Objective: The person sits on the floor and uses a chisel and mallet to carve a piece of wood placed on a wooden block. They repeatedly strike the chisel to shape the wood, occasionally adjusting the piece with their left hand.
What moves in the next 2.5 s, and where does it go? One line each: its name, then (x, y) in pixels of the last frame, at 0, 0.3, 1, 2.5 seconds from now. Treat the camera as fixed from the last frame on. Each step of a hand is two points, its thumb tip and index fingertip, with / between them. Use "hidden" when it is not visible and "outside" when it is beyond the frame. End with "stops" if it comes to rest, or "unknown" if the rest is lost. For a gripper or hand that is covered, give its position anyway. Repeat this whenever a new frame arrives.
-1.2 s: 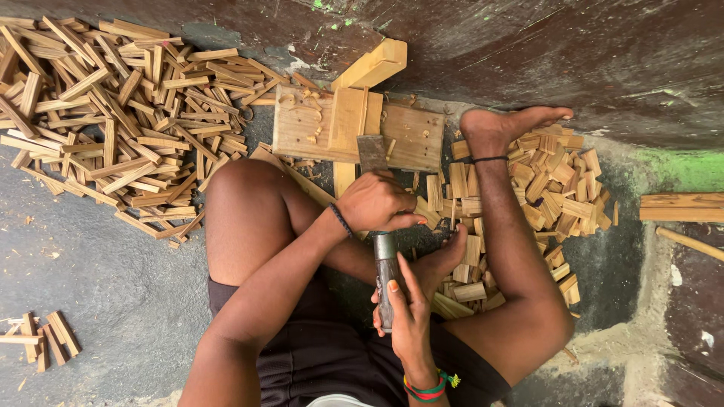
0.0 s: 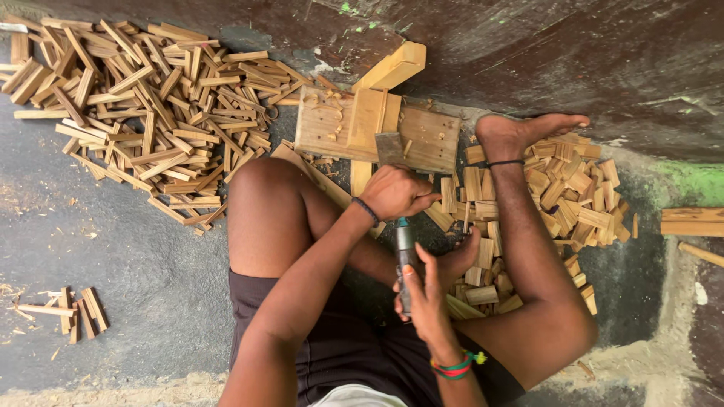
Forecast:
wide chisel with dark handle: (402, 230) (395, 229) (394, 194) (408, 234)
left hand: (436, 199)/(419, 199) (432, 205)/(410, 204) (431, 171)/(414, 169) (447, 210)/(433, 207)
right hand: (407, 270)/(414, 247) (392, 272)/(403, 248) (387, 240)/(399, 218) (417, 276)/(423, 248)

